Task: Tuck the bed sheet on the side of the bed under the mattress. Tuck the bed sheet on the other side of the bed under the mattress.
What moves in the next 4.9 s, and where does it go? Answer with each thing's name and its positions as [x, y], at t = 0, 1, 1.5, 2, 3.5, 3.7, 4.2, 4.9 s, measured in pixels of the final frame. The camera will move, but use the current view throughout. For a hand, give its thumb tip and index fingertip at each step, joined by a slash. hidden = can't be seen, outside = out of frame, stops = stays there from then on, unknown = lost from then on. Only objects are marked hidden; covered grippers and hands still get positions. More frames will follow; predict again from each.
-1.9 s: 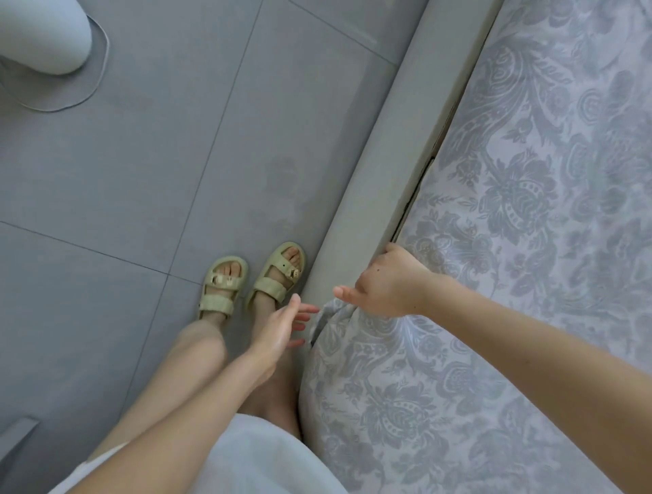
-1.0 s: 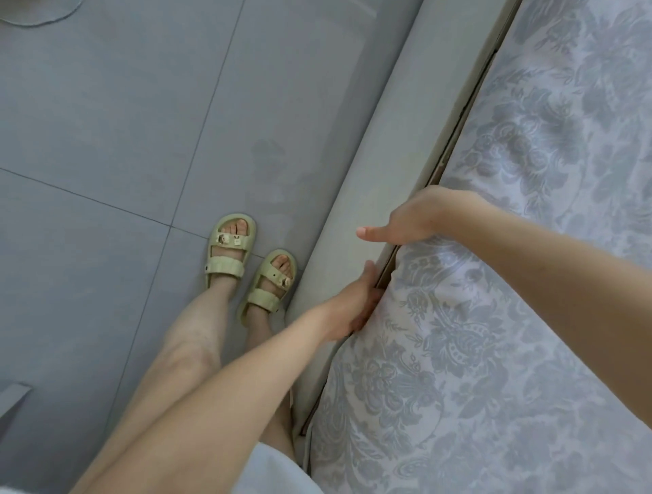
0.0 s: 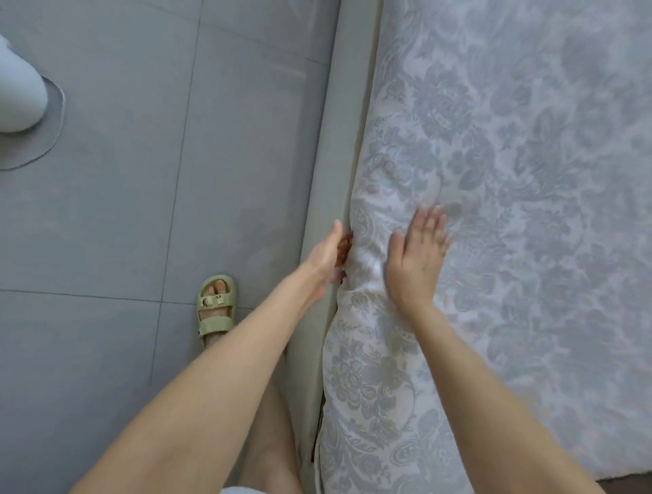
grey floral bed sheet: [499, 234] outside outside outside outside outside outside outside
left hand: [339, 225]/[360, 237] [379, 15]/[378, 30] outside unknown
right hand: [404, 230]/[430, 206] [447, 190]/[450, 183] outside unknown

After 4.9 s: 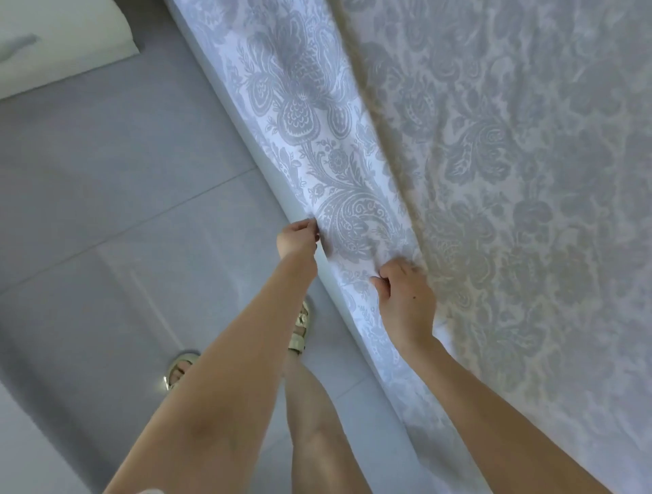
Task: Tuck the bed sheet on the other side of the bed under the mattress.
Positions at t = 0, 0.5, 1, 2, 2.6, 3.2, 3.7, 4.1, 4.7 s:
grey floral bed sheet: [479, 204] [490, 265] [474, 165] outside outside outside outside outside outside
left hand: [313, 227]/[319, 224] [263, 244]/[243, 256] [198, 196]/[183, 202] outside outside outside outside outside outside
right hand: [374, 280]/[384, 286] [381, 309]/[377, 305] [365, 237]/[362, 243] outside outside outside outside outside outside

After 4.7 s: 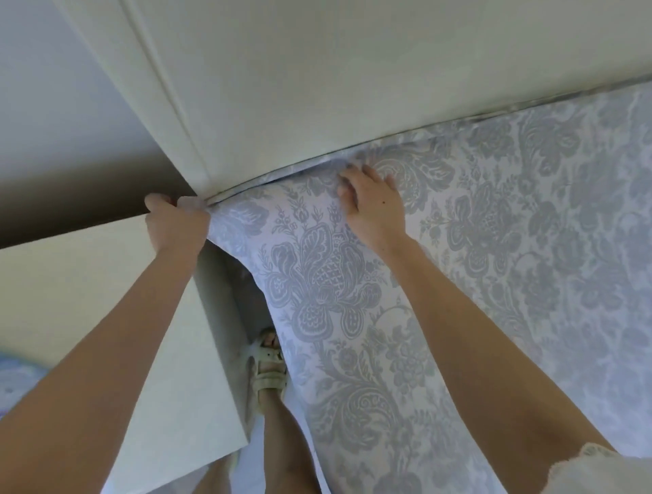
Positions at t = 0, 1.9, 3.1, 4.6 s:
grey floral bed sheet: [458, 275] outside [442, 249] [453, 271]
left hand: [193, 207]/[169, 201] outside [235, 204]/[243, 205] [269, 185]/[330, 179]
right hand: [347, 184]/[344, 170] outside [269, 184]/[274, 176] [339, 167]/[318, 149]

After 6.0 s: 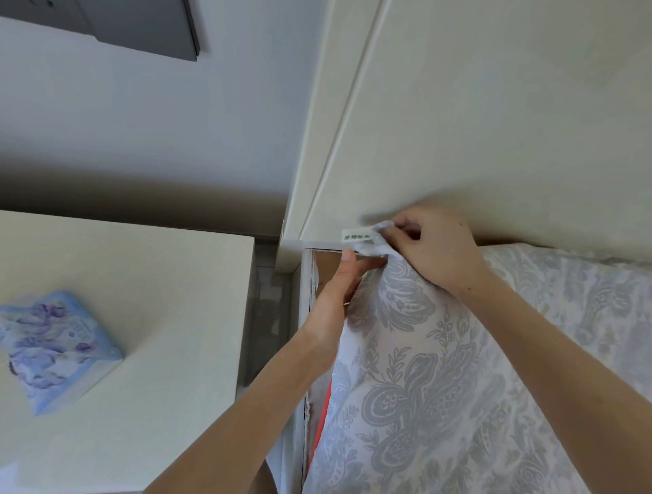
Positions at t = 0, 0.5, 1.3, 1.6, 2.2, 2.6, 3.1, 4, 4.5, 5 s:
grey floral bed sheet: [469, 377] [467, 376] [447, 377] [453, 353] [425, 341] [415, 346] [377, 382] [387, 381] [384, 383] [370, 375]
left hand: [351, 251]/[395, 264] [318, 246]/[352, 271] [331, 236]/[369, 266] [308, 237]/[346, 266] [295, 244]/[319, 264] [275, 270]/[293, 289] [289, 330]/[306, 344] [293, 328]/[297, 336] [288, 346]/[309, 363] [288, 338]/[300, 346]
right hand: [384, 221]/[383, 226] [350, 226]/[353, 250] [396, 219]/[393, 237] [346, 259]/[340, 252] [328, 256]/[322, 251] [327, 257]/[321, 253] [327, 254]/[324, 251] [286, 321]/[310, 317] [279, 320]/[309, 316] [277, 322]/[310, 319]

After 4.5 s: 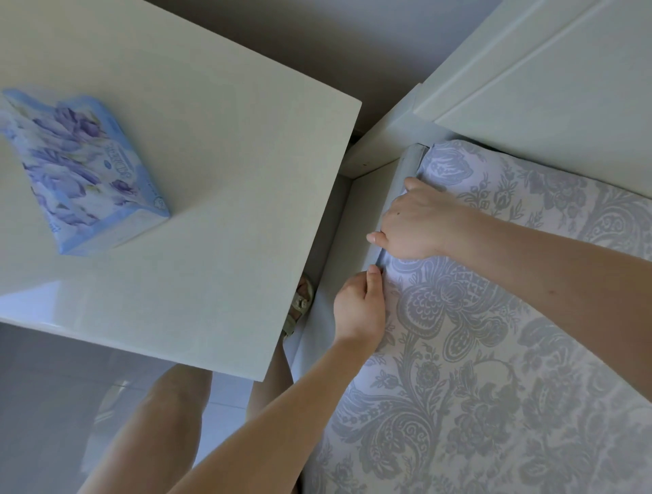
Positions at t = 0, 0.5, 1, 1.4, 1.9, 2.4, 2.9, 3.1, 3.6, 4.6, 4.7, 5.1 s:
grey floral bed sheet: [489, 346] [465, 328] [470, 332] [469, 326] [455, 360] [450, 357] [444, 426] [446, 426] [460, 376] [403, 470] outside outside
left hand: [368, 264]/[384, 290] [365, 253]/[374, 267] [367, 274]/[378, 301] [373, 278]/[382, 299] [320, 335]/[335, 342] [335, 393]/[342, 367] [338, 372]/[346, 400] [330, 368]/[338, 380] [342, 358]/[355, 367] outside/[289, 484] outside outside
right hand: [364, 228]/[399, 234] [357, 230]/[398, 238] [357, 233]/[400, 237] [351, 226]/[396, 232] [355, 226]/[391, 228] [330, 370]/[367, 368] [324, 361]/[360, 348] [322, 351]/[352, 353] [347, 278]/[387, 259] [271, 459]/[308, 452] outside outside

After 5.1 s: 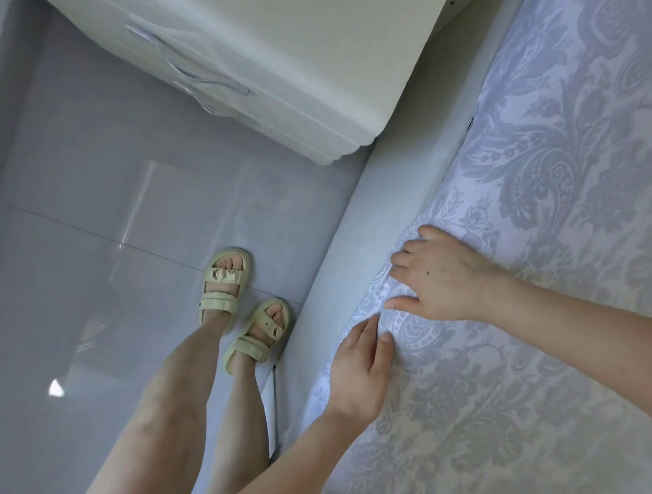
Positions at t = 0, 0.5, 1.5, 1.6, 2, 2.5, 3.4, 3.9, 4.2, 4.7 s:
grey floral bed sheet: [530, 260] [510, 324] [487, 337] [490, 346] [482, 352] [440, 405] outside outside outside outside
left hand: [385, 325]/[388, 306] [392, 296]/[411, 312] [352, 293]/[359, 305] [341, 300]/[351, 312] [326, 390]/[337, 408] [299, 443]/[314, 457] [312, 423]/[342, 426] outside outside outside
right hand: [382, 296]/[416, 280] [370, 291]/[405, 271] [391, 225]/[430, 231] [388, 226]/[431, 235] [335, 373]/[355, 366] [311, 409]/[347, 393] [303, 422]/[340, 411] [303, 412]/[337, 417] [263, 489]/[288, 472] outside

